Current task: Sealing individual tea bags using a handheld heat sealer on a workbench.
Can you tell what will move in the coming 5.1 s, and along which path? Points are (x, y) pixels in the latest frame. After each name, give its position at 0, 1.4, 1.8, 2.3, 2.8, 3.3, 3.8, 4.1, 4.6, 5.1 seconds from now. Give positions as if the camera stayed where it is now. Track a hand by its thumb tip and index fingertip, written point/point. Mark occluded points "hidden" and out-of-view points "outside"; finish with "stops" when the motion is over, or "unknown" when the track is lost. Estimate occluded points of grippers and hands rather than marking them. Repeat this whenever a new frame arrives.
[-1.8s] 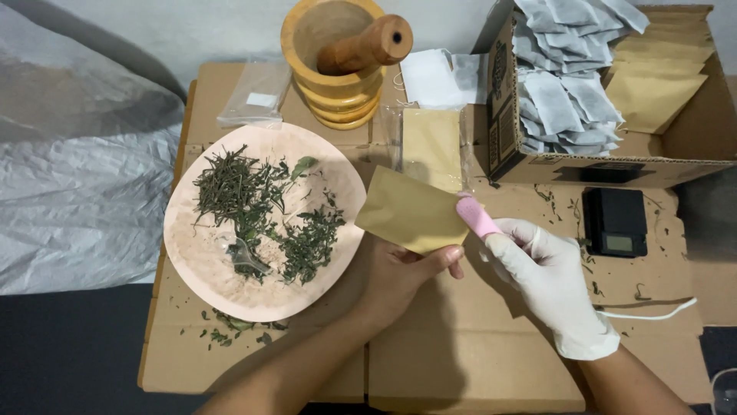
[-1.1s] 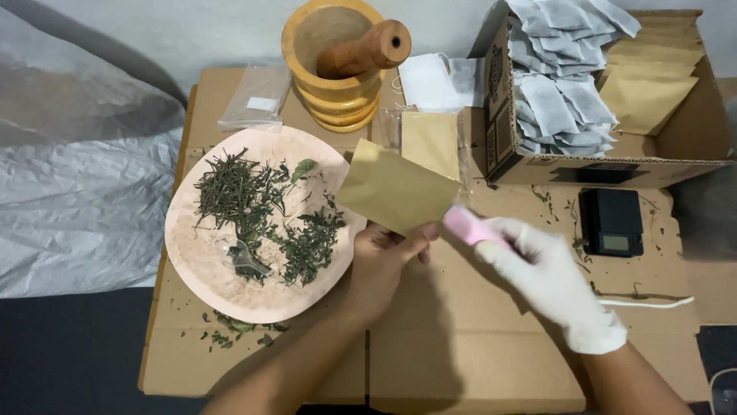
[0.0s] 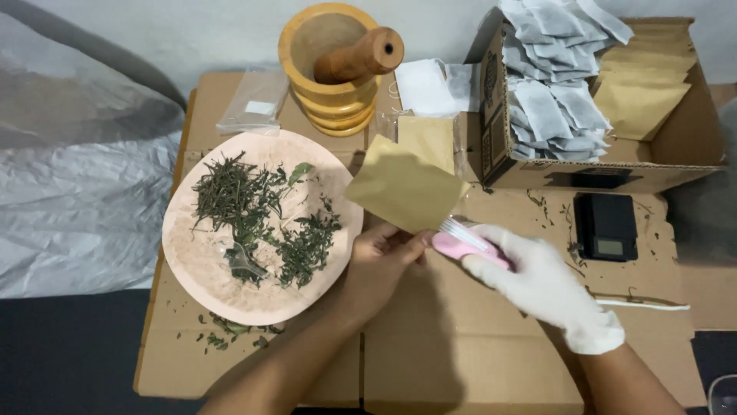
brown kraft paper sachet: (407, 187) (416, 186) (402, 178) (428, 176) (417, 193) (405, 211) (393, 217) (403, 227) (411, 230) (408, 235)
pink handheld heat sealer: (466, 244) (496, 203) (489, 204) (480, 218) (464, 237) (456, 236) (455, 232) (456, 225) (457, 220) (489, 205)
left hand: (430, 233)/(425, 235) (436, 242)/(430, 257) (431, 230)/(422, 243) (440, 235)/(440, 249) (441, 243)/(440, 224) (430, 239)/(430, 236) (426, 242)/(436, 247) (427, 241)/(431, 244) (425, 254)/(427, 255) (394, 206)/(395, 201)
right hand: (466, 271)/(468, 240) (502, 209)/(488, 213) (496, 216)/(480, 212) (478, 233)/(474, 224) (456, 247)/(462, 217) (451, 244)/(460, 214) (441, 243)/(459, 215) (443, 237)/(458, 212) (445, 235)/(461, 212) (478, 220)/(483, 193)

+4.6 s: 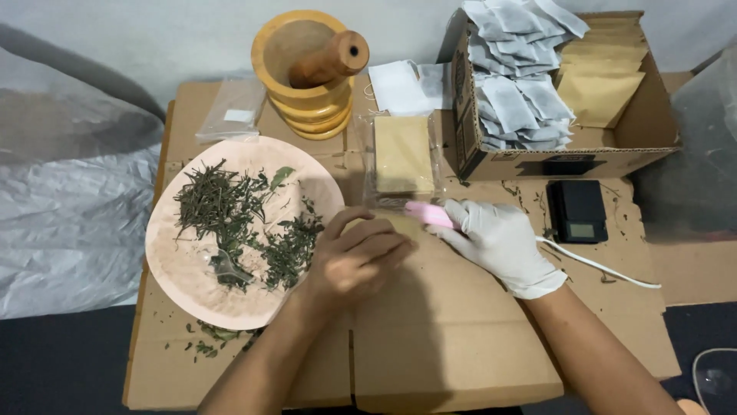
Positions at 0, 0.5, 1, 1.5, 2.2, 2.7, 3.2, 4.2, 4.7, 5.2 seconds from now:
brown kraft paper sachet: (389, 227) (387, 232) (407, 252) (413, 250) (439, 254) (438, 250) (433, 241) (384, 209) (369, 210) (370, 212)
pink handheld heat sealer: (436, 217) (466, 200) (445, 234) (448, 229) (470, 220) (478, 216) (479, 210) (463, 219) (437, 238) (433, 239)
left hand: (404, 249)/(406, 250) (373, 205)/(373, 200) (403, 219)/(399, 217) (408, 224)/(403, 221) (418, 240)/(408, 243) (410, 241)/(405, 243) (432, 254)/(427, 224) (367, 204)/(348, 182) (361, 194)/(346, 180) (365, 200)/(350, 183)
right hand: (426, 232)/(440, 209) (457, 216)/(461, 190) (435, 251)/(439, 225) (439, 244)/(445, 222) (465, 230)/(469, 218) (470, 219)/(470, 217) (476, 218)/(470, 218) (451, 225)/(451, 212) (421, 245)/(427, 228) (425, 251)/(432, 233)

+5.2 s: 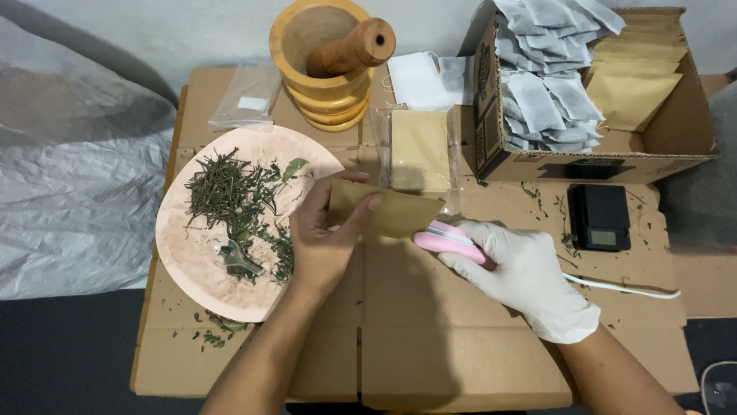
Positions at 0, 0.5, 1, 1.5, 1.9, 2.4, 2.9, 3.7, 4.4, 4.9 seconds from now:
brown kraft paper sachet: (386, 210) (390, 211) (413, 172) (402, 183) (402, 186) (399, 185) (395, 185) (398, 180) (394, 182) (410, 187)
pink handheld heat sealer: (449, 241) (452, 245) (466, 229) (456, 233) (477, 214) (476, 204) (479, 201) (453, 237) (459, 220) (474, 224)
left hand: (380, 197)/(366, 180) (381, 199)/(363, 173) (434, 235)/(428, 228) (427, 237)/(421, 252) (428, 243)/(416, 268) (427, 242)/(409, 269) (424, 240)/(407, 271) (422, 236)/(412, 258) (424, 234)/(411, 264) (433, 245)/(434, 239)
right hand: (439, 253)/(448, 235) (436, 252)/(443, 237) (465, 239)/(462, 230) (448, 244)/(444, 237) (483, 223)/(470, 221) (475, 217)/(473, 212) (479, 213)/(482, 203) (449, 247)/(444, 245) (461, 227)/(452, 233) (478, 223)/(465, 240)

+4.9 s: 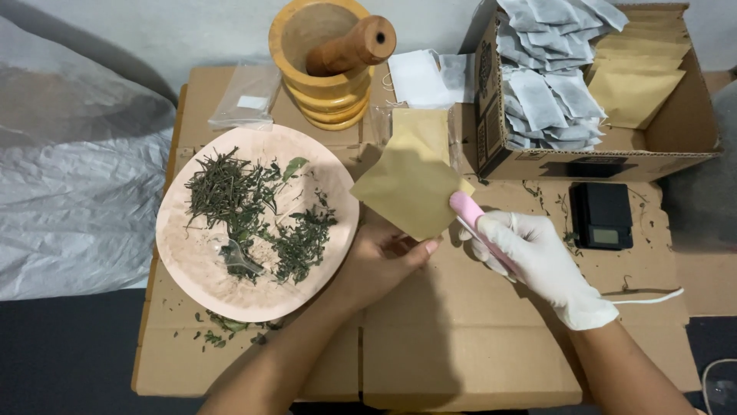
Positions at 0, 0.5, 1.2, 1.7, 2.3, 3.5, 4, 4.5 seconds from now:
brown kraft paper sachet: (412, 186) (387, 200) (385, 197) (386, 194) (389, 190) (393, 179) (403, 182) (404, 181)
pink handheld heat sealer: (477, 222) (450, 234) (443, 238) (445, 239) (446, 241) (444, 244) (457, 232) (458, 231)
left hand: (435, 244)/(436, 238) (415, 213)/(405, 193) (411, 206)/(404, 192) (417, 206)/(415, 203) (423, 213)/(419, 205) (419, 209)/(413, 197) (426, 222)/(422, 209) (433, 228)/(438, 243)
right hand: (480, 222)/(467, 238) (454, 236)/(448, 250) (443, 248)/(444, 254) (435, 248)/(439, 259) (434, 250)/(432, 238) (438, 256)/(436, 243) (454, 247)/(447, 242) (460, 236)/(452, 250)

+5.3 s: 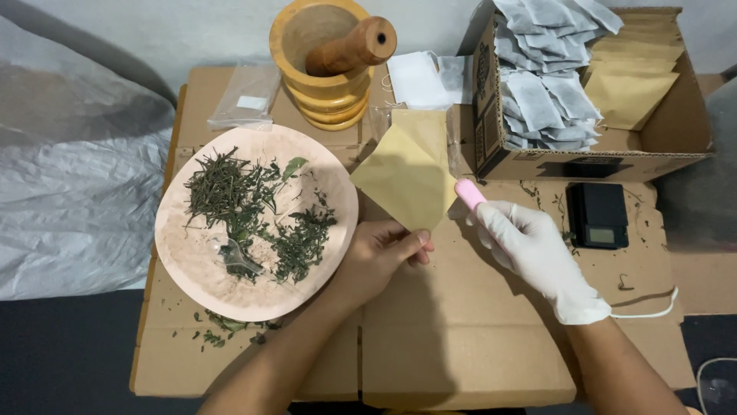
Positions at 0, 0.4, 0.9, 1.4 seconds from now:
pink handheld heat sealer: (476, 204) (501, 198) (454, 235) (517, 184)
right hand: (480, 207)/(468, 227) (499, 199)/(479, 218) (457, 236)/(451, 252) (514, 189)/(501, 203)

